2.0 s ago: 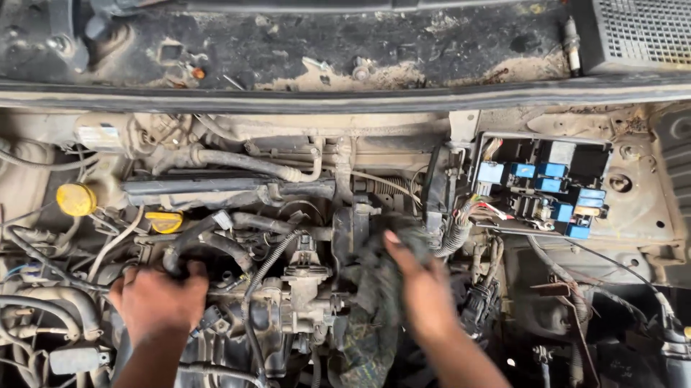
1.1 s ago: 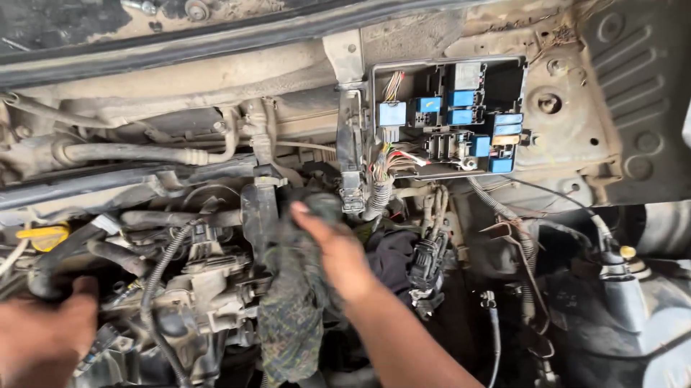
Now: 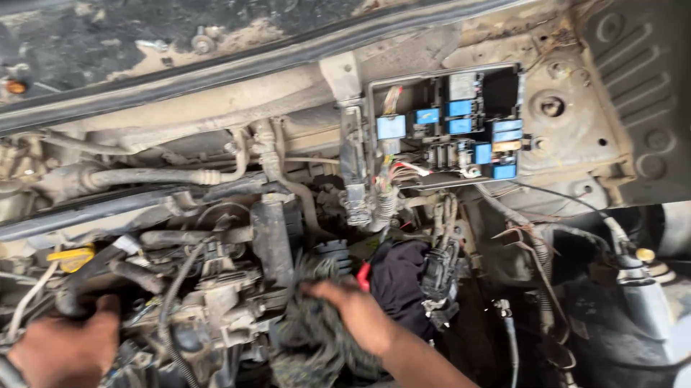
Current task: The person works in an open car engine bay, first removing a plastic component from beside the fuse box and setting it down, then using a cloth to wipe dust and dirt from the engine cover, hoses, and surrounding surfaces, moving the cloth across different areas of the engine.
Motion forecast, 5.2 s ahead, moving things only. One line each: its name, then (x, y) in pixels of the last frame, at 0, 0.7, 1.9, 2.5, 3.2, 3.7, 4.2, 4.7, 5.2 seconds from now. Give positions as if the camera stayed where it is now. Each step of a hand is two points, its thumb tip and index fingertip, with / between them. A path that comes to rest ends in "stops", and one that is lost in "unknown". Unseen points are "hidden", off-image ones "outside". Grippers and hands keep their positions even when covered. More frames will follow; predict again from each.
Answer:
dark green camouflage cloth: (313, 332) (302, 308) (148, 305) (153, 306) hidden hidden (193, 332) (180, 342) (156, 318)
left hand: (112, 301)/(77, 327) (114, 306)/(77, 336) (95, 299)/(82, 314) (95, 303)/(78, 319) (90, 292)/(71, 286) (94, 288)/(72, 284) (95, 292)/(75, 290) stops
right hand: (327, 305)/(305, 289) (289, 292)/(288, 260) (130, 363)/(98, 308) (144, 353)/(111, 310) unknown

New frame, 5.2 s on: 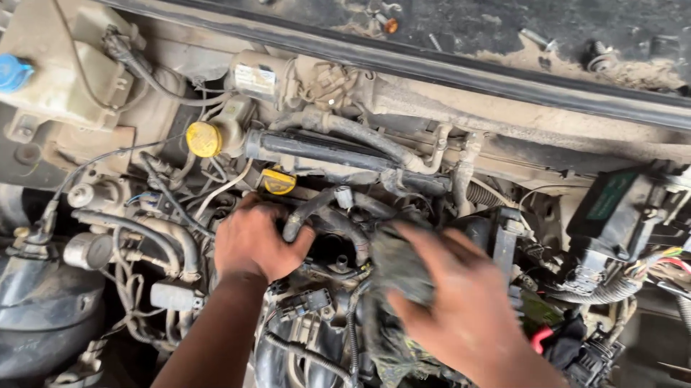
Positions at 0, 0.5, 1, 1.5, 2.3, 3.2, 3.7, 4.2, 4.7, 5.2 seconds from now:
dark green camouflage cloth: (402, 296) (364, 329) (355, 229) (353, 229) (359, 228) (337, 157) (305, 184) (320, 197) (268, 143) (272, 163)
left hand: (307, 233)/(284, 216) (307, 237)/(285, 222) (303, 235)/(281, 214) (307, 237)/(268, 165) (312, 242)/(282, 159) (306, 246)/(274, 192) (299, 246)/(269, 189) (291, 243)/(272, 206) (306, 251)/(283, 214) (311, 247)/(281, 203)
right hand: (395, 297)/(397, 227) (357, 351)/(346, 293) (325, 198)/(354, 107) (334, 205)/(327, 145) (332, 203)/(321, 143) (298, 164)/(287, 98) (259, 155)/(205, 90) (264, 263)/(258, 179) (233, 200)/(217, 98) (247, 213)/(216, 178)

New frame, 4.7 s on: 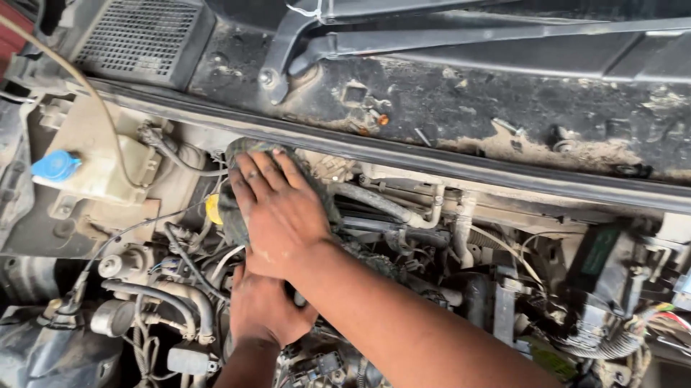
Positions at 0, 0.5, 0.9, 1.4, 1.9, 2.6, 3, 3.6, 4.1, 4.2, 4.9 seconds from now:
dark green camouflage cloth: (281, 199) (284, 216) (272, 224) (268, 184) (265, 184) (276, 181) (337, 249) (400, 268) (395, 263) (393, 266) (391, 250)
left hand: (318, 295)/(296, 259) (322, 291)/(294, 250) (316, 294)/(295, 257) (315, 292)/(290, 245) (313, 285)/(284, 246) (320, 289)/(292, 242) (314, 298)/(283, 231) (311, 298)/(285, 215) (312, 293)/(286, 215) (311, 295)/(286, 216) (304, 293)/(270, 212)
right hand: (251, 252)/(236, 165) (263, 263)/(235, 232) (250, 262)/(223, 232) (244, 227)/(222, 159) (226, 205)/(231, 128) (237, 200)/(221, 170) (363, 236)/(362, 212) (400, 225)/(400, 231) (406, 221)/(421, 219) (409, 222)/(428, 220) (404, 220)/(395, 210)

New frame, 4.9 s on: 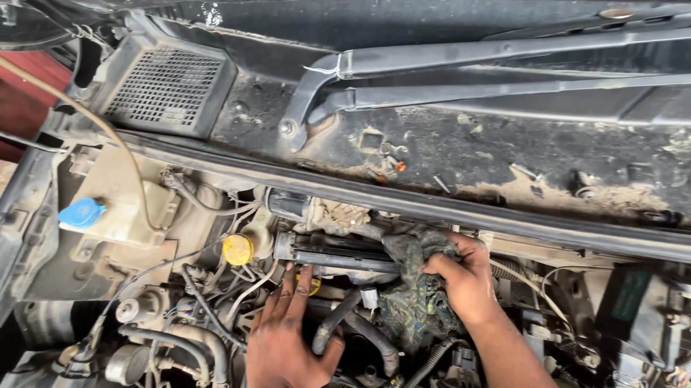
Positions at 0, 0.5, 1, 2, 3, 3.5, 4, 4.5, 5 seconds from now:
dark green camouflage cloth: (419, 291) (410, 280) (404, 280) (425, 291) (447, 275) (430, 286) (434, 281) (430, 283) (425, 286)
left hand: (334, 338)/(301, 256) (335, 336)/(284, 262) (338, 336)/(286, 265) (339, 340)/(295, 266) (339, 340)/(300, 268) (345, 335)/(307, 263) stops
right hand: (431, 260)/(422, 249) (397, 265)/(405, 228) (388, 267)/(391, 233) (414, 297)/(425, 252) (506, 227)/(495, 228) (443, 240)/(430, 243) (474, 234)/(469, 233) (496, 242)/(504, 225) (448, 248)/(468, 239)

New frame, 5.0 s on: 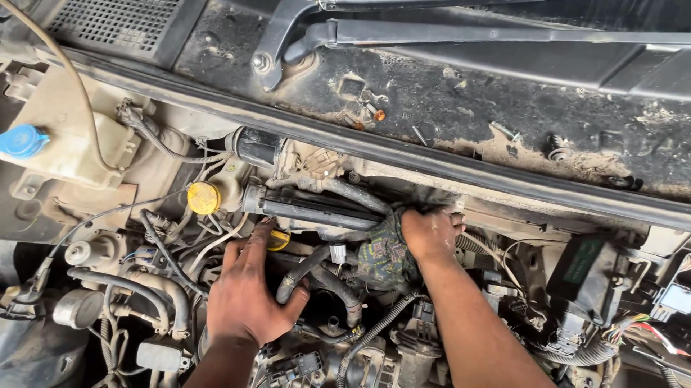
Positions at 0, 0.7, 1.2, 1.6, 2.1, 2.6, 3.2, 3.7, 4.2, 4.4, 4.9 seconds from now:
dark green camouflage cloth: (389, 251) (391, 216) (381, 197) (371, 198) (366, 197) (366, 194) (360, 181) (350, 187) (370, 194) (348, 201) (391, 194)
left hand: (301, 290)/(266, 217) (297, 288)/(262, 218) (298, 290)/(265, 215) (299, 291)/(261, 216) (296, 292)/(259, 214) (291, 289)/(258, 214) (296, 287)/(260, 221) (288, 283)/(254, 230) (284, 279)/(249, 229) (283, 281)/(246, 232) (284, 273)/(246, 226)
right hand: (413, 215)/(434, 208) (440, 181)/(441, 182) (398, 221)/(395, 209) (382, 211)/(398, 196) (366, 214)/(366, 209) (378, 204)/(395, 205) (365, 200)/(393, 195) (354, 214)/(358, 202) (377, 210)/(382, 218) (348, 219)/(346, 212) (394, 204)/(402, 218)

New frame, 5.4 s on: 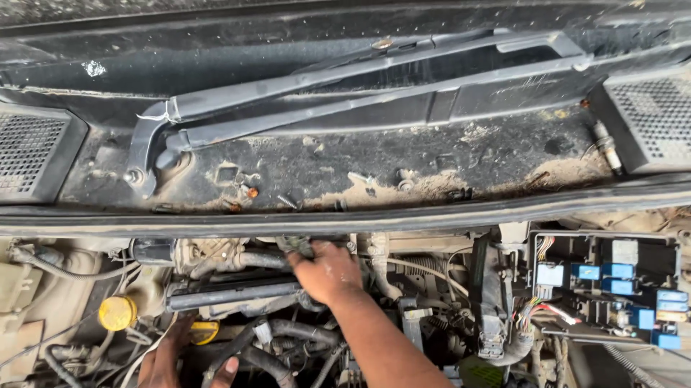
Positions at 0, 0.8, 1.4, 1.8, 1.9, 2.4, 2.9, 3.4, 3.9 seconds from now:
dark green camouflage cloth: (299, 248) (349, 244) (347, 245) (371, 305) (412, 319) (424, 359) (428, 373) outside (373, 381)
left hand: (234, 352)/(184, 315) (232, 354)/(187, 314) (229, 358)/(187, 316) (231, 360)/(189, 319) (231, 358)/(190, 317) (238, 359)/(197, 320) (237, 358)/(196, 319) (237, 353)/(190, 315) (236, 355)/(188, 318)
right hand: (293, 252)/(313, 247) (333, 267)/(362, 263) (328, 268)/(347, 263) (388, 309)/(383, 296) (430, 327)/(432, 306) outside/(444, 361) (435, 384)/(424, 354) outside outside/(346, 375)

